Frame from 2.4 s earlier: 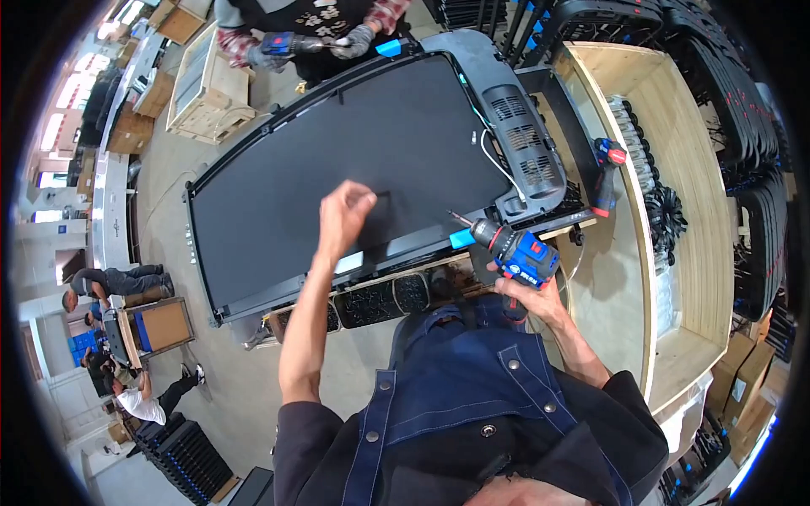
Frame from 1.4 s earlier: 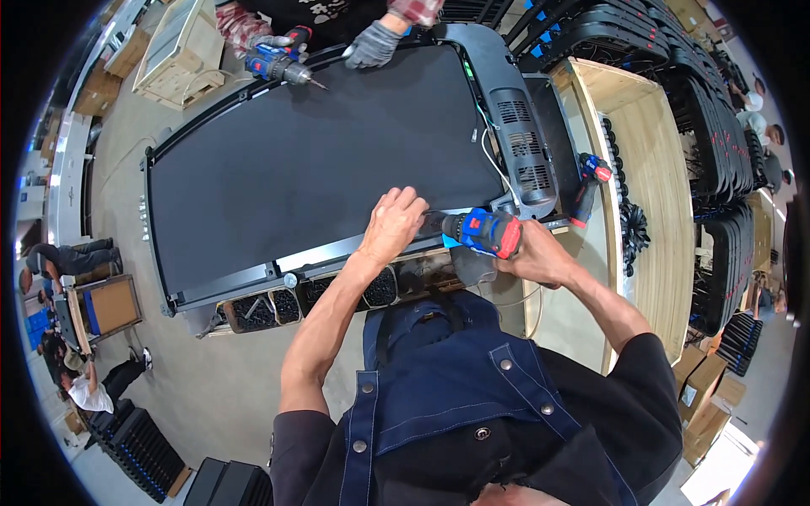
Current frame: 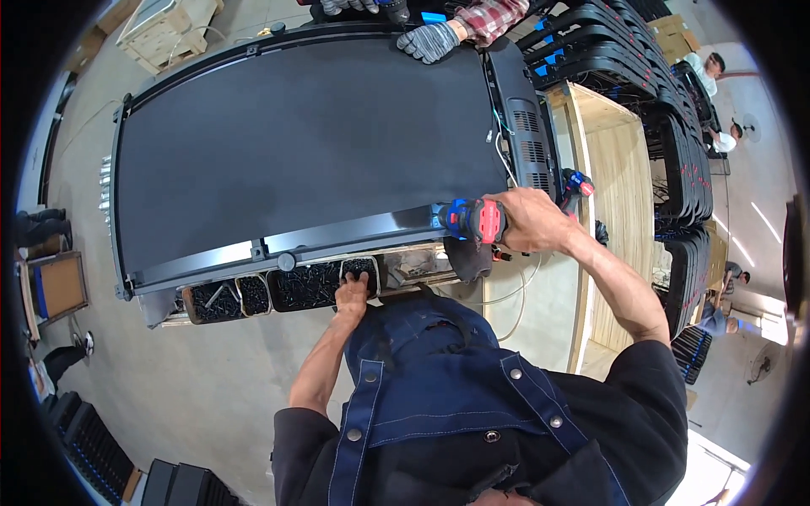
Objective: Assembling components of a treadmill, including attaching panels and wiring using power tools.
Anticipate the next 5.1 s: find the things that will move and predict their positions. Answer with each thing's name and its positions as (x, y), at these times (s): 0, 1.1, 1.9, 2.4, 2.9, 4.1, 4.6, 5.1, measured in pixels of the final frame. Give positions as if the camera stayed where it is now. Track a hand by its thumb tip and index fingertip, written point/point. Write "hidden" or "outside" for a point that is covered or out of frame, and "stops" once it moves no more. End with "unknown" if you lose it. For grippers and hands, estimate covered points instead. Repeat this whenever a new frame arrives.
blue and red cordless drill: (475, 220) (465, 283) (501, 277) (489, 229) (474, 239) (517, 214) (532, 245) (528, 260)
left hand: (365, 291)/(362, 278) (379, 272)/(390, 273) (417, 246)/(431, 250) (447, 236)/(464, 242) (438, 247)/(458, 255) (428, 253)/(443, 255) (438, 247)/(450, 241) (431, 251)/(444, 247)
right hand: (509, 235)/(494, 216) (461, 314)/(456, 289) (488, 311)/(484, 283) (504, 259)/(506, 238) (504, 244)/(478, 217) (531, 245)/(522, 223) (532, 286)/(523, 259) (521, 300)/(511, 271)

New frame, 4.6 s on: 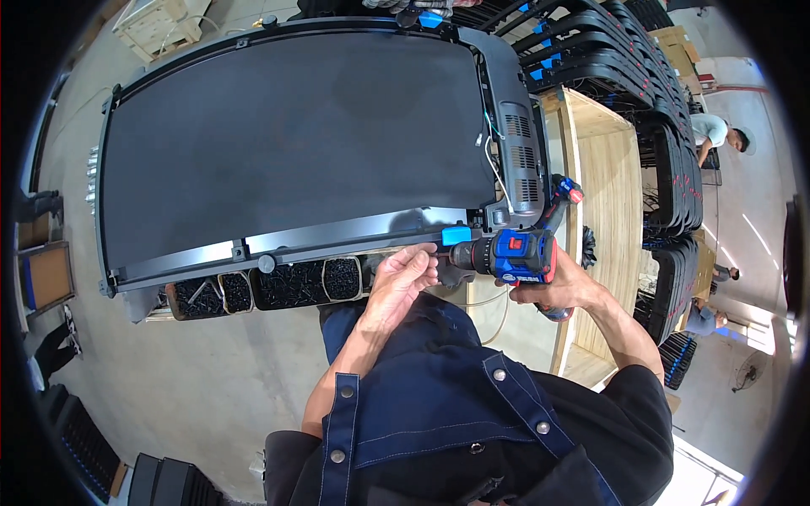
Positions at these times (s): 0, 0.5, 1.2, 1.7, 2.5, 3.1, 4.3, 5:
blue and red cordless drill: (516, 256) (506, 269) (505, 269) (513, 244) (508, 246) (490, 251) hidden hidden
assembled treadmill with motor cover: (316, 142) (316, 142) (316, 142) (316, 142) (316, 142) (316, 142) (277, 136) (154, 304)
left hand: (421, 254)/(433, 247) (414, 258)/(428, 253) (419, 237)/(434, 240) (434, 240)/(453, 248) (497, 245)/(482, 209) (303, 277)/(277, 259) (225, 269)/(223, 265) unknown
right hand: (515, 297)/(508, 269) (504, 310)/(495, 280) (495, 295)/(497, 268) (501, 274)/(496, 244) (501, 258)/(493, 240) (490, 283)/(469, 247) (346, 184)/(325, 176) (210, 208)/(192, 223)

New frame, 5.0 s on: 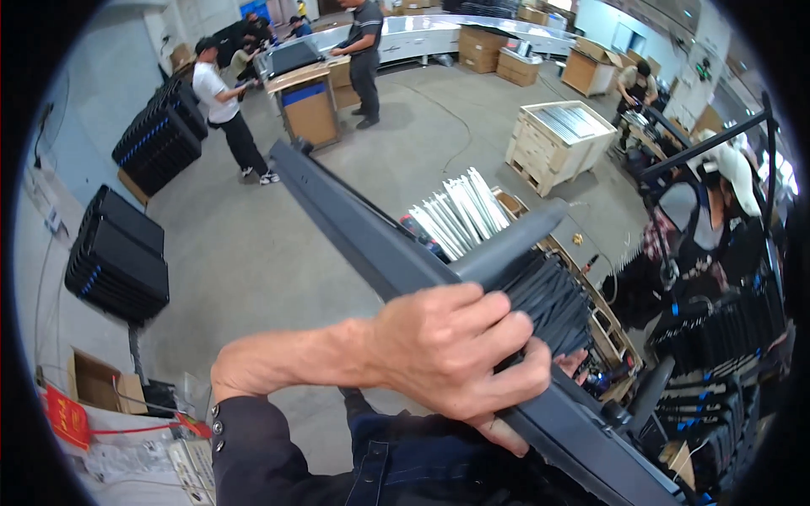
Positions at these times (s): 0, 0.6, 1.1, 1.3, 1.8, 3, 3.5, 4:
assembled treadmill with motor cover: (468, 323) (359, 183) (366, 134) (355, 137) (318, 128) (306, 111) stops
left hand: (528, 430)/(522, 346) (238, 121)/(251, 79) (297, 81)/(310, 85) (293, 102)/(304, 107) (278, 121)/(279, 121) (271, 132)/(274, 135) (291, 168)/(288, 172) (305, 212)/(310, 216)
right hand: (587, 357)/(572, 349) (372, 199)/(359, 202) (348, 118)/(339, 124) (343, 108)/(336, 114) (341, 84)/(337, 90) (340, 136)/(339, 141) (281, 208)/(281, 215) (269, 276)/(271, 281)

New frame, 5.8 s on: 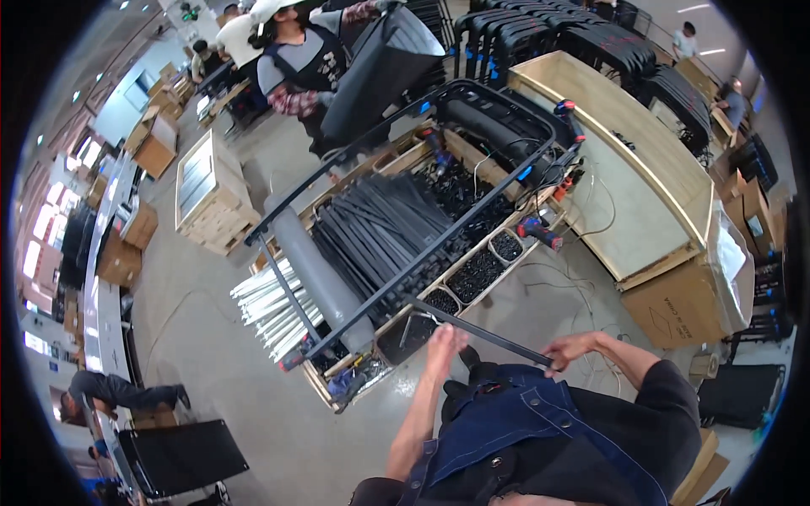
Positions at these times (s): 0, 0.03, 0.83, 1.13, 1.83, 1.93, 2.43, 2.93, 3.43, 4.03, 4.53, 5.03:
black support bar: (487, 335) (490, 334) (435, 187) (409, 196) (431, 225) (434, 224) (426, 221) (432, 223) (428, 234) hidden hidden hidden
treadmill deck board with belt: (380, 73) (380, 73) (380, 73) (380, 73) (391, 179) (390, 177) (377, 190) (388, 195) (384, 184) (408, 193) (398, 208) (398, 214)
left hand: (449, 322)/(456, 321) (458, 324)/(463, 323) (414, 205)/(394, 201) (415, 225)/(401, 223) (403, 250)/(397, 248) (408, 246)/(401, 244) (425, 257)/(412, 243) (437, 248)/(430, 237) (347, 228)/(350, 218) (358, 278)/(362, 272) (350, 298)/(362, 300) (375, 304)/(391, 311)
right hand: (548, 368)/(536, 365) (555, 371)/(545, 368) (492, 218)/(481, 207) (424, 192)/(416, 184) (413, 209)/(411, 200) (418, 211)/(414, 201) (415, 210)/(411, 200) (422, 214)/(420, 208) (419, 223)/(420, 229) (520, 151)/(515, 149) (539, 143)/(548, 158) (546, 163)/(546, 157)

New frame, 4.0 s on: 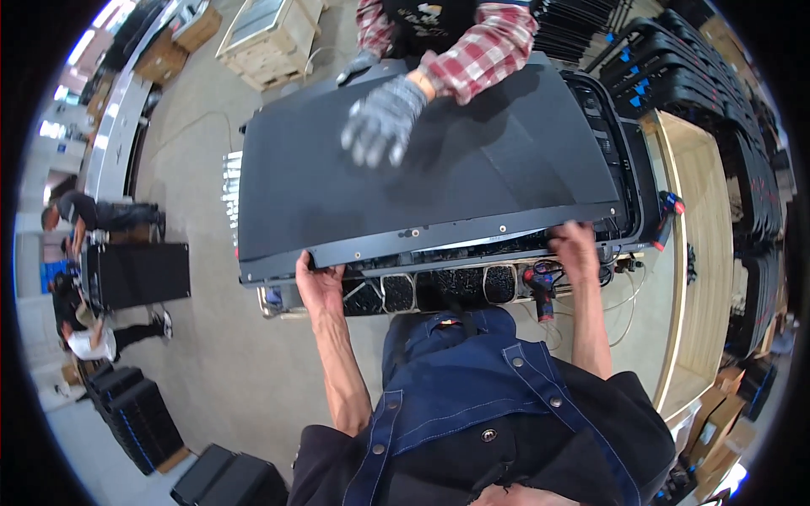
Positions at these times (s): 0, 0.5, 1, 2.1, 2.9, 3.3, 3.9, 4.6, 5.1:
treadmill deck board with belt: (418, 171) (401, 175) (405, 173) (414, 172) stops
black pneumatic screwdriver with hose: hidden hidden hidden (639, 258) (631, 275) (657, 281) (622, 341) (508, 281) (499, 275)
left hand: (302, 251)/(312, 243) (291, 260)/(305, 262) (314, 275)/(332, 280) (327, 297)/(349, 300) (420, 346)/(415, 351) (372, 322)/(370, 324) (364, 302)/(362, 301) (430, 318)/(428, 307) (424, 287)/(431, 282)
right hand: (569, 222)/(569, 212) (599, 225)/(596, 245) (589, 247)/(597, 234) (614, 277)/(613, 274) (618, 273)/(619, 271) (651, 277)/(653, 275) (656, 342)/(651, 306) (521, 260)/(521, 236) (488, 266)/(503, 229)

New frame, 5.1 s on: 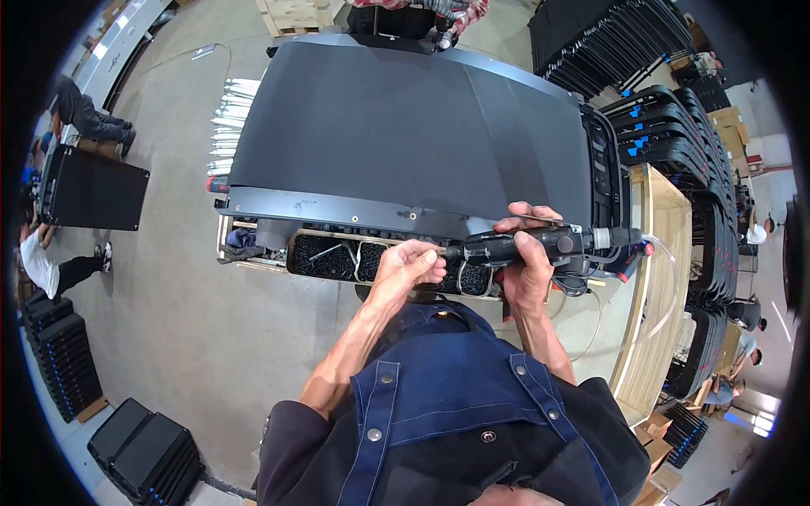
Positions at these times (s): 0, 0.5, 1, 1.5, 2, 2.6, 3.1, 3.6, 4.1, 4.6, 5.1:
treadmill deck board with belt: (411, 137) (411, 137) (407, 139) (409, 133) (400, 133) (397, 147) stops
black pneumatic screwdriver with hose: (525, 245) (432, 184) (391, 245) (446, 200) (427, 178) (441, 199) stops
silver L-shaped socket wrench: (327, 250) (327, 250) (327, 250) (327, 250) (327, 250) (327, 250) (331, 291) (338, 335) (352, 355) (395, 343) (404, 297)
left hand: (431, 250)/(435, 249) (395, 221)/(409, 233) (357, 216)/(360, 226) (359, 213)/(362, 220) (355, 213)/(360, 219) (345, 230)/(349, 229) (334, 255)/(332, 248) (342, 309)/(349, 297) (340, 311)/(359, 316) (380, 296)/(382, 291) (403, 297)/(398, 287)
right hand: (520, 233)/(537, 205) (415, 201)/(418, 169) (402, 242)/(388, 223) (436, 197)/(449, 163) (414, 190)/(411, 163) (419, 226)/(431, 190) (376, 271)/(374, 266) (380, 281)/(380, 274) (386, 272)/(384, 271) (393, 280)/(385, 280) (420, 287)/(411, 287)

